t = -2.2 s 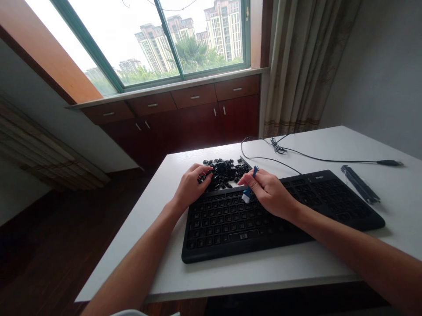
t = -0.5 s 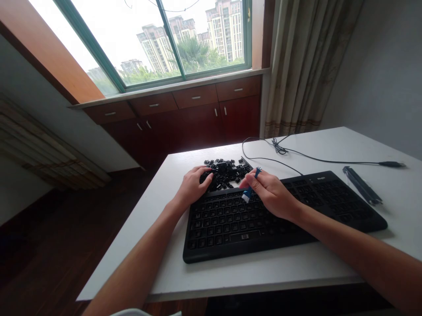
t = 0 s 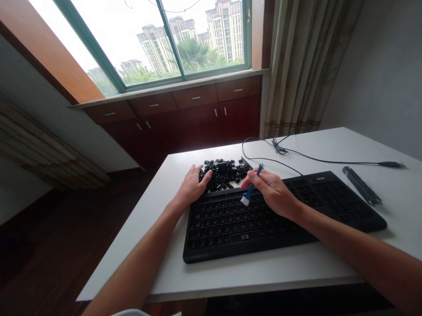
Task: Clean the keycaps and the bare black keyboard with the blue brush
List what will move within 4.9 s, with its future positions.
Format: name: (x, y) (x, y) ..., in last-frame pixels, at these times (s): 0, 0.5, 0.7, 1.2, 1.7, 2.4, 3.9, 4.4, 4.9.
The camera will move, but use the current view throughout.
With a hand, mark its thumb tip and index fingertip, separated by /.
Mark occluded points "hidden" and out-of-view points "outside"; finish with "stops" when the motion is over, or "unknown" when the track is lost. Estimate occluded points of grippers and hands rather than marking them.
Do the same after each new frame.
left hand: (210, 171)/(202, 165) (211, 173)/(204, 167) (210, 172)/(204, 166) (210, 173)/(204, 170) (207, 171)/(198, 175) stops
right hand: (249, 172)/(242, 189) (248, 173)/(240, 181) (247, 178)/(241, 191) (247, 178)/(241, 193) (245, 182)/(240, 195) (244, 181)/(238, 190) (246, 178)/(243, 191) stops

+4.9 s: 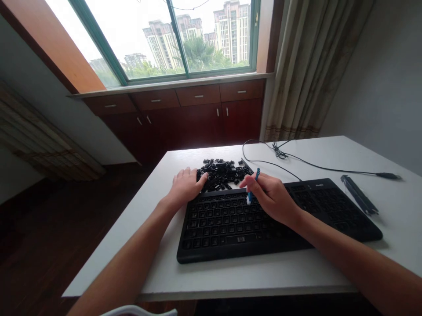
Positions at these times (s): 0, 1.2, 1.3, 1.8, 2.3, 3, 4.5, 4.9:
small blue cleaning brush: (253, 186) (249, 204) (249, 202) (251, 201) (249, 200) (252, 196) (252, 203) (257, 197)
right hand: (247, 180)/(240, 188) (237, 197)/(233, 207) (238, 195)/(235, 200) (242, 190)/(239, 210) (245, 190)/(230, 198) (243, 187)/(239, 200) (244, 197)/(243, 210) (251, 187)/(247, 205)

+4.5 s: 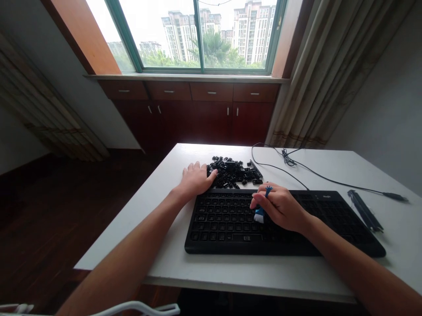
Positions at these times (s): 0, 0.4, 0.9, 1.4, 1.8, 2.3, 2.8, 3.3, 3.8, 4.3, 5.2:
small blue cleaning brush: (263, 205) (270, 199) (268, 199) (264, 190) (269, 201) (268, 201) (267, 197) (266, 196) (265, 198) (264, 206) (270, 195)
right hand: (256, 197)/(253, 210) (266, 189)/(258, 206) (261, 191)/(253, 197) (266, 183)/(259, 192) (265, 187)/(261, 196) (270, 185)/(262, 202) (266, 189)/(259, 194) (265, 190)/(256, 195) (262, 190)/(256, 196) (261, 196)/(257, 208) (268, 189)/(264, 200)

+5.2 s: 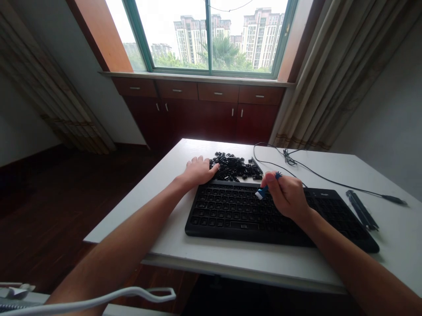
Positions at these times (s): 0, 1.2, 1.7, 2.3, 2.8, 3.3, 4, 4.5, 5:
small blue cleaning brush: (268, 185) (261, 189) (261, 187) (261, 187) (254, 190) (258, 193) (261, 188) (260, 194) (260, 192)
right hand: (266, 179)/(261, 190) (260, 185)/(252, 189) (260, 183)/(252, 188) (260, 181)/(250, 184) (255, 186)/(247, 189) (257, 183)/(247, 187) (259, 180)/(247, 175) (260, 183)/(247, 185) (260, 184)/(247, 186)

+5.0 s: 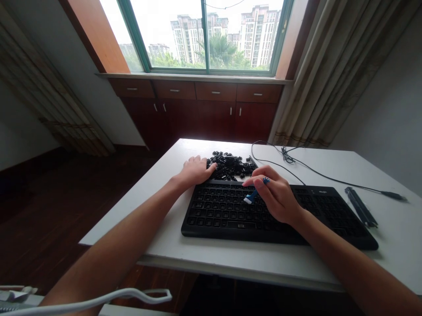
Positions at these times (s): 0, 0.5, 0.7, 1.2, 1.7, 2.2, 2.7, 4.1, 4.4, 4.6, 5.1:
small blue cleaning brush: (256, 191) (257, 193) (258, 186) (259, 192) (259, 193) (259, 193) (255, 203) (255, 195) (256, 196) (256, 196) (253, 199)
right hand: (256, 183)/(243, 185) (259, 183)/(245, 189) (257, 180)/(246, 184) (257, 183)/(244, 188) (257, 185)/(246, 192) (259, 185)/(247, 193) (251, 191)/(246, 202) (249, 194)/(243, 206) stops

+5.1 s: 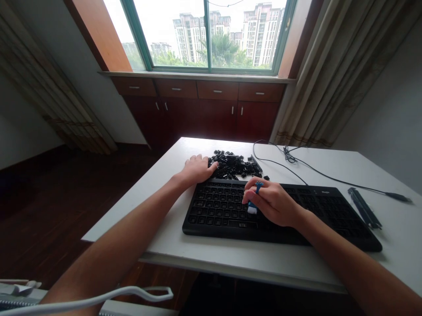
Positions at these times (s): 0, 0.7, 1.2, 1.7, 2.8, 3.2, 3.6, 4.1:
right hand: (249, 195)/(244, 205) (246, 201)/(246, 209) (244, 204)/(253, 213) (246, 198)/(245, 204) (247, 200)/(249, 208) (245, 201)/(249, 210) (246, 193)/(259, 203) (245, 197)/(251, 207)

